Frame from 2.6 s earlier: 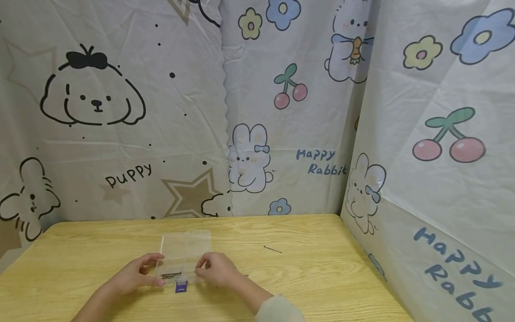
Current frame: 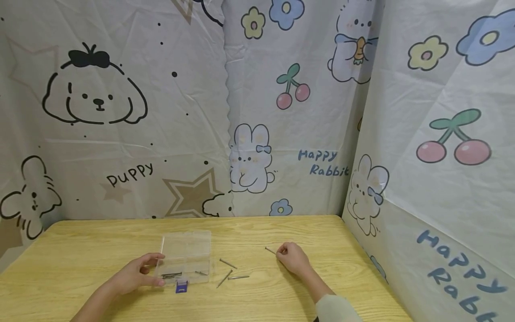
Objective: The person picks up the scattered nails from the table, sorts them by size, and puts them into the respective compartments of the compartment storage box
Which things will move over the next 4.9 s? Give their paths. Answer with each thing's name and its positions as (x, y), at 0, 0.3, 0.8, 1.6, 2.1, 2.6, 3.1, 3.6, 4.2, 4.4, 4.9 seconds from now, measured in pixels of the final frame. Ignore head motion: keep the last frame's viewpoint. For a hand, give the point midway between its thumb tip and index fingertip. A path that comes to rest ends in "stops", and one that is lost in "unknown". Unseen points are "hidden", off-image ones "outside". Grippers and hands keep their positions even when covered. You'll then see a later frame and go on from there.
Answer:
thin metal nail: (272, 251) (272, 252) (266, 250) (248, 253) (237, 252) (228, 253) (218, 255) (208, 257) (196, 261) stops
right hand: (276, 252) (277, 252) (272, 250) (255, 252) (245, 252) (235, 252) (226, 253) (217, 255) (207, 259) stops

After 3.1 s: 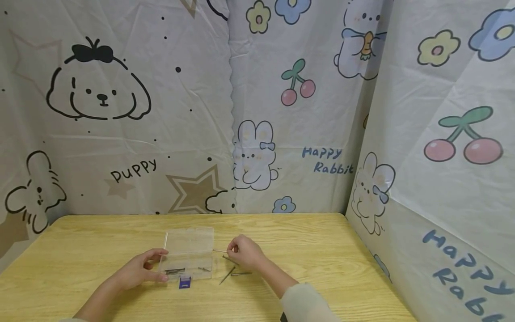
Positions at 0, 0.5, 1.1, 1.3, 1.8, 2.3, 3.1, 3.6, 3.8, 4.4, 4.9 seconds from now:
thin metal nail: (221, 252) (211, 254) (199, 257) stops
right hand: (229, 250) (220, 252) (210, 255) (209, 256) (207, 257) (207, 256) (206, 255) (214, 252) (220, 251) (236, 256) (239, 261)

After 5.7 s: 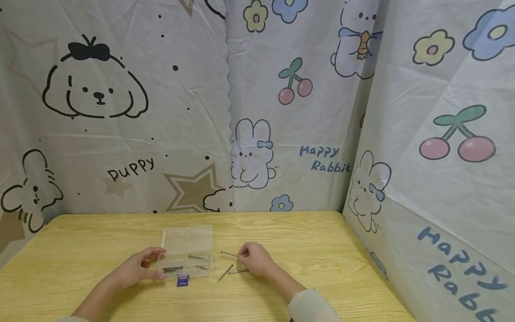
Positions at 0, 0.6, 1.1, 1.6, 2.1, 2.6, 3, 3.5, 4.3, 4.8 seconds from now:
long metal nail: (229, 254) (224, 252) (216, 250) (208, 252) (202, 253) (199, 253) (199, 253) (199, 260) stops
right hand: (240, 255) (234, 253) (227, 251) (219, 252) (214, 252) (211, 253) (211, 253) (210, 253) (228, 257) (240, 264)

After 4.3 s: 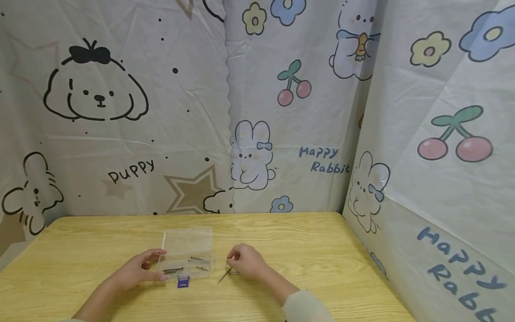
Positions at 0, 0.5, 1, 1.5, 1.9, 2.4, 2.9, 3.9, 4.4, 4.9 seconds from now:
long metal nail: (235, 274) (235, 274) (239, 273) (239, 273) (238, 274) (239, 267) (232, 264) (219, 257) (215, 257) (210, 255)
right hand: (228, 258) (240, 265) (249, 270) (248, 270) (248, 271) (249, 265) (243, 262) (231, 256) (226, 256) (221, 255)

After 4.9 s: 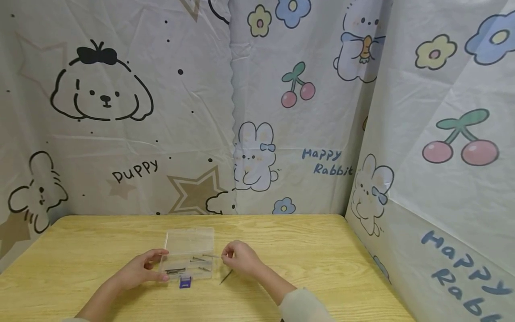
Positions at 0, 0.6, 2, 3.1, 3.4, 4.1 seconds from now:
long metal nail: (212, 256) (206, 255) (202, 257) stops
right hand: (224, 256) (218, 255) (214, 256) (226, 257) (234, 260) (234, 268)

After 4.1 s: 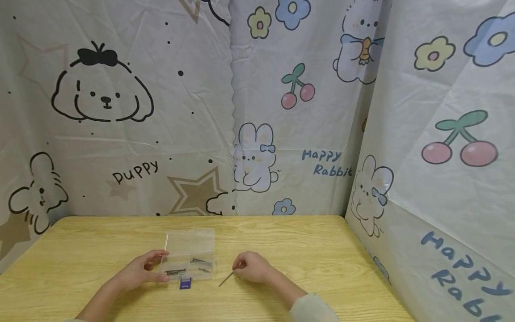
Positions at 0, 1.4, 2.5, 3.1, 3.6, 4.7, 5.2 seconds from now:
long metal nail: (227, 278) (231, 262) (218, 254) (207, 254) (203, 256) (201, 259) (200, 261)
right hand: (234, 269) (242, 261) (229, 254) (218, 254) (215, 256) stops

